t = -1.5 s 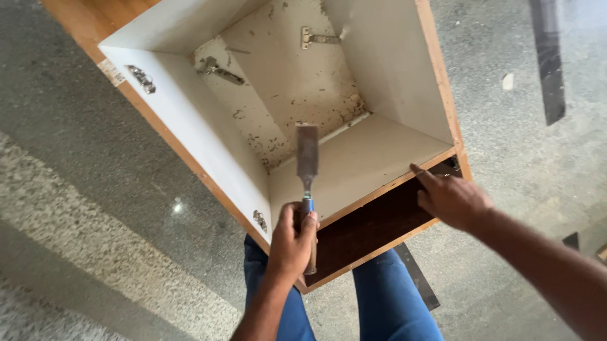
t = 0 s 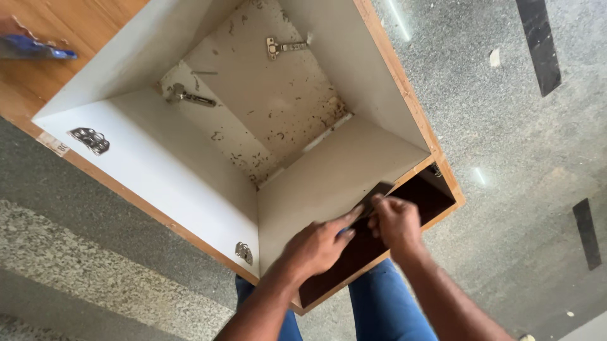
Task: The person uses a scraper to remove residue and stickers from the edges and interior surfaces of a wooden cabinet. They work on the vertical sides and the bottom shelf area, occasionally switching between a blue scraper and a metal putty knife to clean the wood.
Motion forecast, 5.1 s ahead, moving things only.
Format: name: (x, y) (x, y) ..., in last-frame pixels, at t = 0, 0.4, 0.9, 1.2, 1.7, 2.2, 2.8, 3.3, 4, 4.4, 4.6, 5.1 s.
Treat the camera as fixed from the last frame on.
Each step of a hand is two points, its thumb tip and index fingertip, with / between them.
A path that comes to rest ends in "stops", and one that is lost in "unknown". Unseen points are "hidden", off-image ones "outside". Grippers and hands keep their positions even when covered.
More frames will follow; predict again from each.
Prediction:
chisel with blue and wooden handle: (349, 224) (356, 217) (291, 223) (248, 254) (371, 255) (402, 219) (373, 233) (386, 223) (343, 248) (382, 222) (401, 211) (383, 223)
left hand: (363, 225)/(368, 196) (368, 220)/(374, 191) (297, 224)/(299, 226) (235, 242)/(252, 236) (321, 246)/(338, 248) (358, 216)/(366, 235) (342, 227)/(355, 236) (346, 224)/(356, 237) (313, 245)/(323, 257) (337, 232)/(348, 246) (359, 219)/(370, 232) (337, 233)/(347, 247)
right hand: (379, 192)/(375, 208) (389, 184)/(384, 200) (386, 203)/(381, 177) (334, 256)/(325, 223) (412, 281)/(386, 251) (448, 228)/(426, 212) (392, 239)/(365, 219) (422, 229)/(402, 215) (362, 259)/(340, 244) (415, 231)/(395, 215) (435, 222)/(414, 204) (412, 237)/(391, 218)

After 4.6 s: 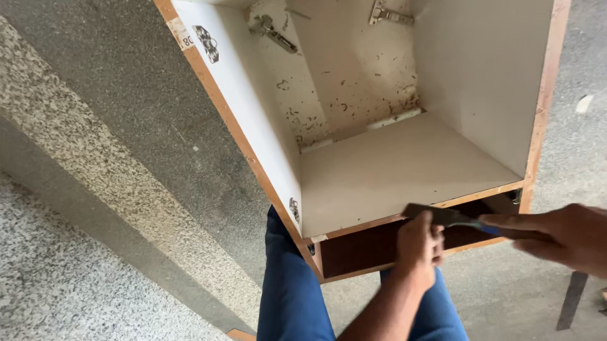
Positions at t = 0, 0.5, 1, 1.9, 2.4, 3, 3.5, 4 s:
chisel with blue and wooden handle: (477, 224) (457, 230) (418, 235) (363, 242) (360, 243) (358, 255) (397, 233) (404, 258)
left hand: (427, 217)/(438, 234) (400, 222)/(409, 239) (368, 230)/(375, 243) (333, 235)/(339, 251) (325, 233)/(331, 249) (320, 232)/(325, 246) (324, 240)/(318, 234) (306, 231)/(308, 232)
right hand: (512, 247)/(488, 221) (487, 253)/(463, 227) (439, 253)/(418, 230) (396, 260)/(381, 244) (375, 263)/(355, 242) (366, 280)/(354, 247) (418, 261)/(413, 230) (429, 294)/(422, 254)

